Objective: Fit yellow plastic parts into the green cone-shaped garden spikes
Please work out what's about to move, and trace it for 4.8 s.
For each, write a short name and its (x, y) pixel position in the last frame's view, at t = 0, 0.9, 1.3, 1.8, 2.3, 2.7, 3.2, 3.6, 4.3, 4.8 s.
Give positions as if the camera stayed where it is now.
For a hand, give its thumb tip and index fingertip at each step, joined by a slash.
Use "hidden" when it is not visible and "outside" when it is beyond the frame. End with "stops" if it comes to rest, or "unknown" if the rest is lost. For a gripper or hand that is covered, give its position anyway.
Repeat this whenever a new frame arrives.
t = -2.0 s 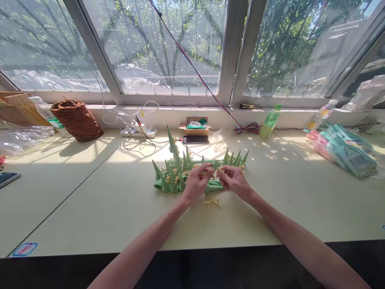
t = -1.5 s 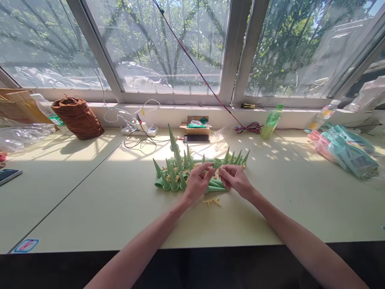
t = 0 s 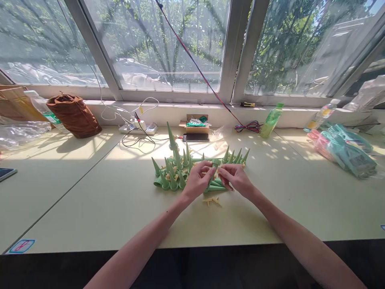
green cone-shaped garden spike: (215, 165) (212, 176) stops
left hand: (218, 168)/(215, 169) (218, 166)/(217, 176) (217, 166)/(216, 179) stops
right hand: (218, 169)/(223, 180) (222, 167)/(220, 179) (228, 165)/(220, 178) (228, 165)/(220, 179) (225, 166)/(222, 180) (225, 166)/(222, 179) (223, 168)/(223, 180) stops

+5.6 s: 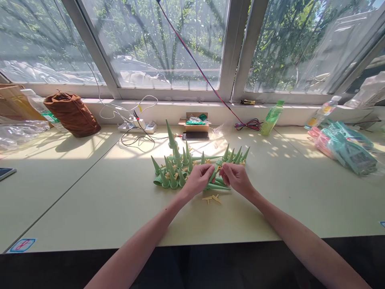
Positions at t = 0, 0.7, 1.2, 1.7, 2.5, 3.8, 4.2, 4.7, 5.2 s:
green cone-shaped garden spike: (213, 173) (215, 166) (214, 165) (207, 158) (208, 158) (206, 157) stops
small yellow plastic part: (220, 168) (221, 166) (222, 166) hidden hidden (220, 159) (217, 159) stops
left hand: (217, 167)/(215, 179) (211, 164)/(215, 161) (216, 168)/(217, 166) (211, 164)/(211, 166) (213, 165)/(212, 166) (211, 164)/(211, 164) (207, 163)/(207, 162) stops
right hand: (224, 164)/(222, 178) (223, 161)/(224, 173) (225, 160)/(224, 173) (221, 167)/(217, 166) (220, 168)/(218, 171) (226, 162)/(221, 162) (223, 159)/(218, 157) (225, 166)/(219, 163) (225, 163)/(219, 162)

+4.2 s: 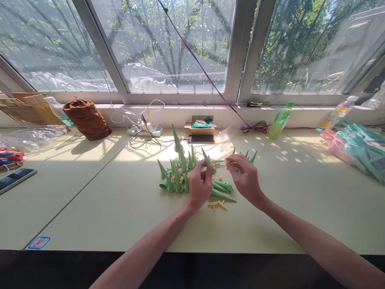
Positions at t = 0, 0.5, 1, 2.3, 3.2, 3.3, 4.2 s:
green cone-shaped garden spike: (207, 160) (209, 162) (209, 160) (214, 161) stops
left hand: (213, 167)/(213, 165) (214, 168)/(214, 167) (213, 167)/(215, 165) (218, 169)/(218, 166) stops
right hand: (229, 163)/(225, 161) (231, 169)/(226, 167) (231, 167)/(225, 165) (227, 171)/(223, 168) (227, 171)/(223, 169) stops

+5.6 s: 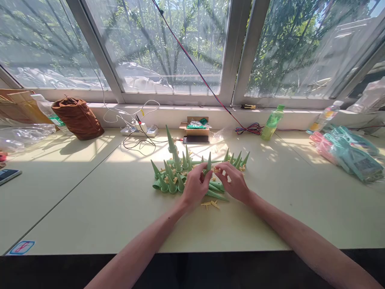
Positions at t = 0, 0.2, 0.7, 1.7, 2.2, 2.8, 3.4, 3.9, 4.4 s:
green cone-shaped garden spike: (209, 165) (210, 165) (211, 166) (211, 165) (209, 165) (206, 170) (206, 174) stops
right hand: (217, 173)/(215, 170) (218, 173)/(215, 170) (220, 172)/(215, 170) (219, 173)/(222, 181) (218, 173)/(216, 173) stops

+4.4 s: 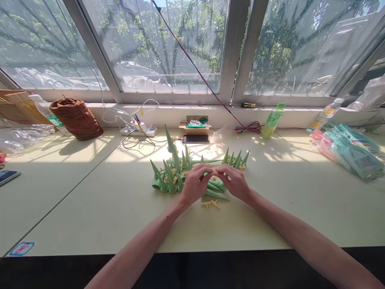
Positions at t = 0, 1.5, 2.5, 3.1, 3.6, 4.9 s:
left hand: (214, 173)/(215, 174) (214, 174)/(215, 174) (213, 173)/(215, 176) (213, 173)/(215, 176) (214, 173)/(215, 176) (206, 164)/(212, 174)

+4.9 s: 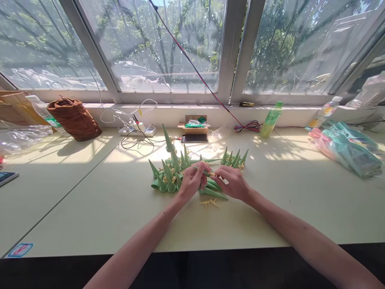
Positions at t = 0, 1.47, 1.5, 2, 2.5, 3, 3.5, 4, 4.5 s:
green cone-shaped garden spike: (204, 176) (204, 176) (204, 176) (205, 174) (203, 172) (201, 171) (205, 170) (218, 161) (219, 163)
small yellow plastic part: (212, 175) (212, 176) (212, 176) (214, 173) (213, 173) (213, 174) (213, 171) (206, 164) (207, 166)
left hand: (205, 163)/(211, 173) (206, 162)/(210, 174) (206, 162)/(210, 174) (208, 165)/(211, 173) (208, 166)/(211, 174) (209, 167)/(211, 175) stops
right hand: (214, 177)/(216, 179) (213, 179)/(214, 180) (213, 179)/(214, 180) (215, 175)/(216, 178) (215, 176)/(218, 180) (214, 176)/(217, 179) (213, 175)/(212, 176) (222, 166)/(224, 172) (221, 169)/(226, 174)

